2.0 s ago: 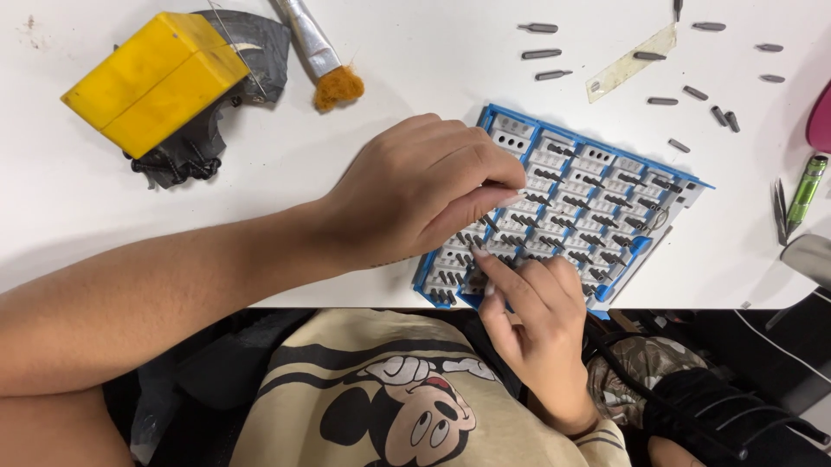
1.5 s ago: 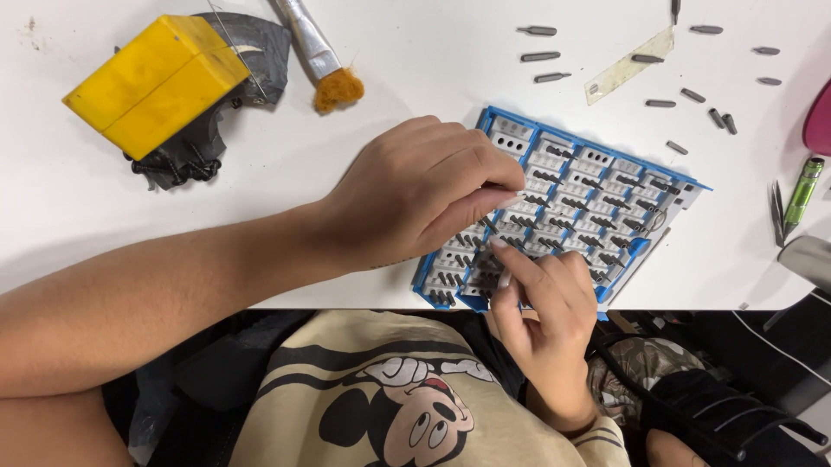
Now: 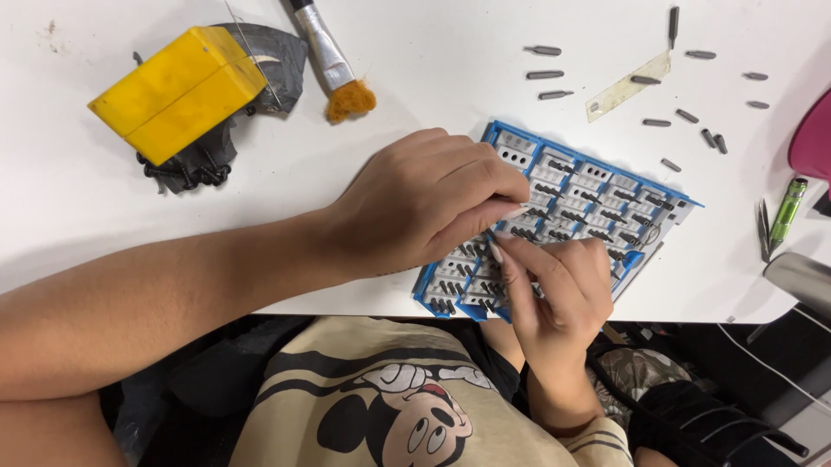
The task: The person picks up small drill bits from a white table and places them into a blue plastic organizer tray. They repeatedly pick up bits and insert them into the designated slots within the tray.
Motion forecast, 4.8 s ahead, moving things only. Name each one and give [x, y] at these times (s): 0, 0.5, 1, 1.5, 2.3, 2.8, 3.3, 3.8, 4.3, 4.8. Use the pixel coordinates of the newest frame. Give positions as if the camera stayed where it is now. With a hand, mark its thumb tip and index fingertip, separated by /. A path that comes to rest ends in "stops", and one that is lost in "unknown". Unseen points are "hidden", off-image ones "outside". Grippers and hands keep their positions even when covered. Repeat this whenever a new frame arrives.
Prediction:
small grey screwdriver bit: hidden hidden [525, 248] [535, 267] [531, 275] [534, 275] [531, 283] [570, 280] [539, 277] [535, 276]
left hand: [515, 200]/[513, 199] [517, 219]/[517, 206] [517, 242]/[527, 237] [519, 266]/[523, 251] [519, 294]/[517, 265] [518, 269]/[525, 254] [517, 262]/[524, 263] [525, 200]/[523, 192] [516, 222]/[518, 218] [503, 220]/[507, 218]
right hand: [498, 252]/[505, 239] [512, 244]/[502, 234] [519, 256]/[537, 235] [547, 266]/[548, 259] [543, 271]/[542, 268] [529, 291]/[541, 272] [519, 285]/[532, 276] [567, 282]/[581, 284] [539, 286]/[554, 286] [533, 281]/[551, 281]

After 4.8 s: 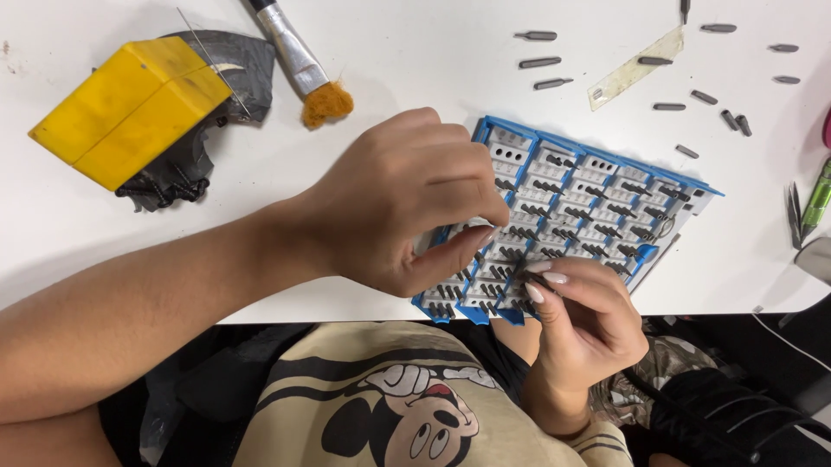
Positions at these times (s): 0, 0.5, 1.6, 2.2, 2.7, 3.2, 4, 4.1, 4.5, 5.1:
small grey screwdriver bit: [534, 278] [528, 273] [495, 282] [486, 284] [492, 303] [457, 323] [456, 316] stops
left hand: [489, 225]/[493, 223] [480, 242]/[475, 242] [484, 179]/[493, 173] [483, 174]/[492, 170] [487, 171]/[495, 168] [487, 172]/[498, 171] stops
right hand: [532, 282]/[550, 282] [530, 279]/[544, 277] [494, 293]/[508, 289] [491, 289]/[504, 287] [491, 311]/[507, 311] [469, 338]/[474, 331] [468, 327]/[470, 320] [453, 326]/[463, 317] [453, 330]/[462, 324] [457, 330]/[468, 324]

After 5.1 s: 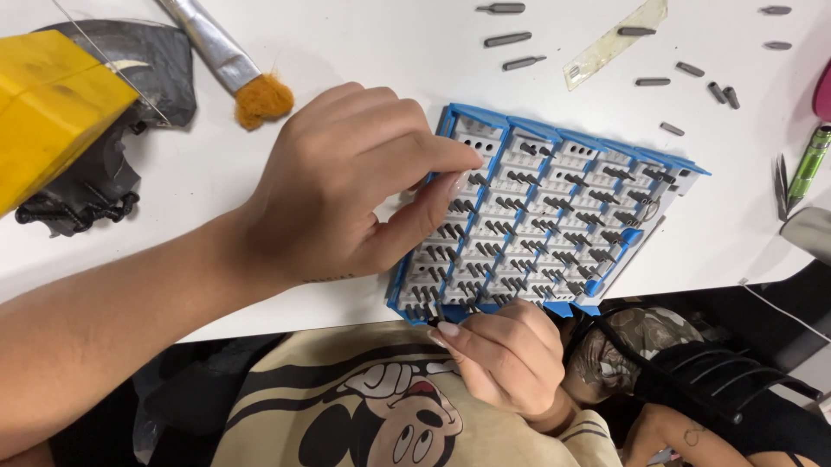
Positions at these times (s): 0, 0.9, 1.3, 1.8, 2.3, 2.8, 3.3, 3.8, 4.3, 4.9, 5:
small grey screwdriver bit: [432, 320] [457, 324] [455, 350] [453, 322] [459, 316] [488, 307] [495, 304] [493, 300] [494, 300] [479, 292] [487, 299]
left hand: [457, 173]/[465, 172] [465, 174]/[473, 166] [464, 167]/[471, 167] [463, 168]/[469, 167] [461, 166]/[471, 167] [467, 174]/[475, 167] [472, 169]/[481, 164] [472, 170]/[478, 165] [474, 166]/[476, 163] stops
right hand: [439, 333]/[450, 327] [462, 338]/[474, 333] [446, 363]/[464, 357] [456, 332]/[470, 329] [459, 329]/[474, 322] [489, 317]/[503, 313] [496, 312]/[510, 309] [496, 310]/[511, 304] [497, 311]/[510, 301] [481, 300]/[495, 295] [491, 305]/[504, 301]

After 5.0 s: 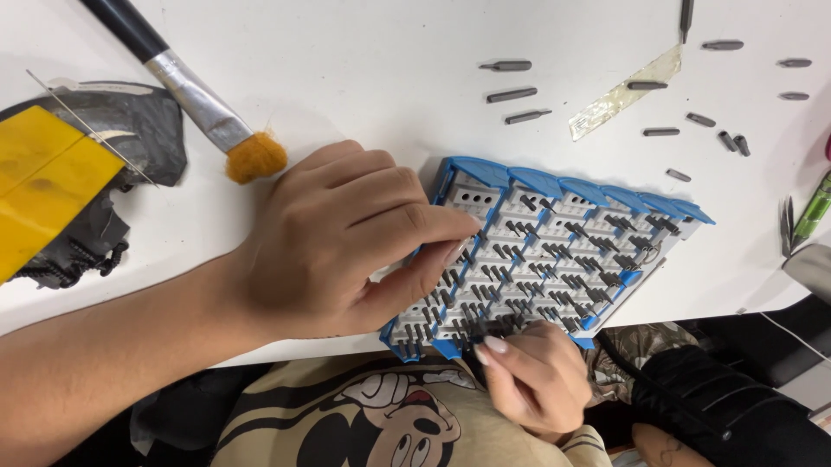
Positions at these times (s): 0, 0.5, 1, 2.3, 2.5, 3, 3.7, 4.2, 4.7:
small grey screwdriver bit: [478, 340] [536, 347] [549, 340] hidden hidden hidden [436, 352] [410, 332] [398, 326]
left hand: [463, 231]/[465, 232] [458, 241]/[468, 236] [456, 246]/[468, 240] [456, 254]/[458, 251] [451, 251]/[455, 247] [446, 243]/[444, 246] stops
right hand: [481, 346]/[494, 343] [551, 359]/[552, 351] [569, 350]/[566, 352] [437, 389]/[455, 387] [436, 388]/[448, 390] [438, 386]/[462, 390] [430, 360]/[449, 368] [415, 337]/[426, 336] [410, 337]/[416, 331]

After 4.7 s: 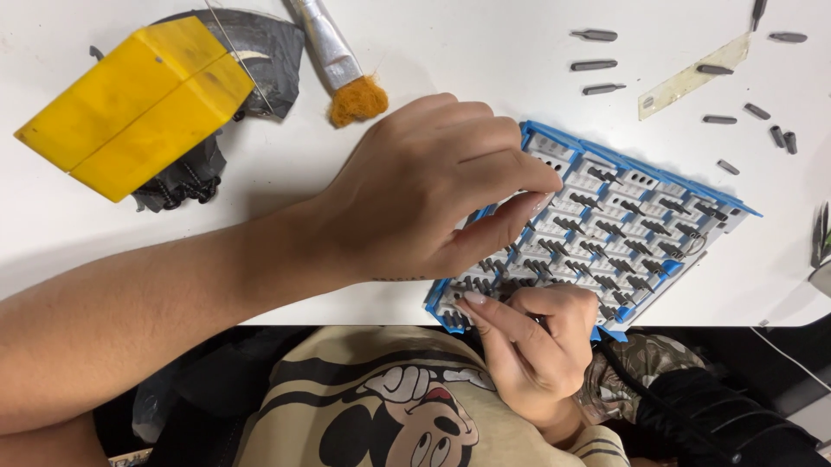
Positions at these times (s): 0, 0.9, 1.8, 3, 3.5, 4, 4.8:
small grey screwdriver bit: [458, 293] [460, 276] hidden hidden hidden hidden hidden
dark metal screwdriver bit: [714, 70] [714, 70] [714, 70] [714, 69] [790, 227] [758, 318] [761, 406]
left hand: [537, 195]/[540, 191] [541, 199]/[544, 192] [590, 191]/[600, 156] outside outside outside outside
right hand: [468, 305]/[478, 297] [468, 295]/[471, 285] [588, 320]/[640, 289] [737, 94]/[767, 67] [796, 259]/[826, 229] [788, 354]/[796, 314] [769, 419]/outside

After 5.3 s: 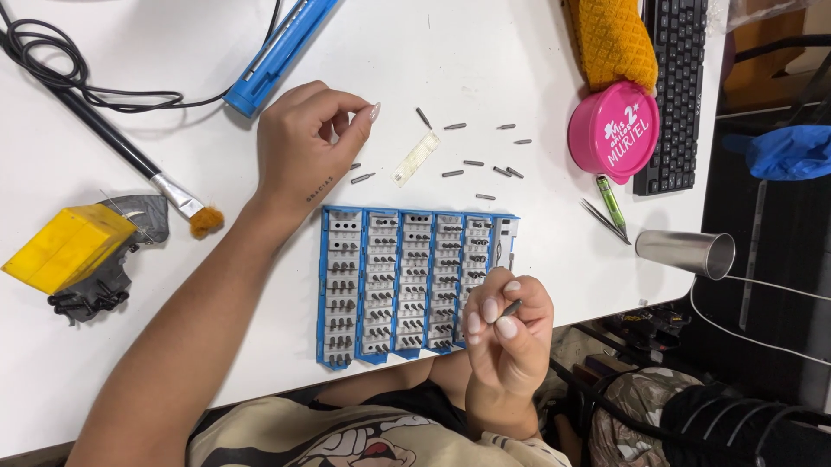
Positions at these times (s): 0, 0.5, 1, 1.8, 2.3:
dark metal screwdriver bit: [510, 309] [516, 314] [426, 305] [414, 306] [404, 294]
right hand: [500, 321]/[509, 294] [503, 325]/[515, 301] [443, 309]/[449, 306] [441, 317]/[446, 306] [429, 301]/[435, 292]

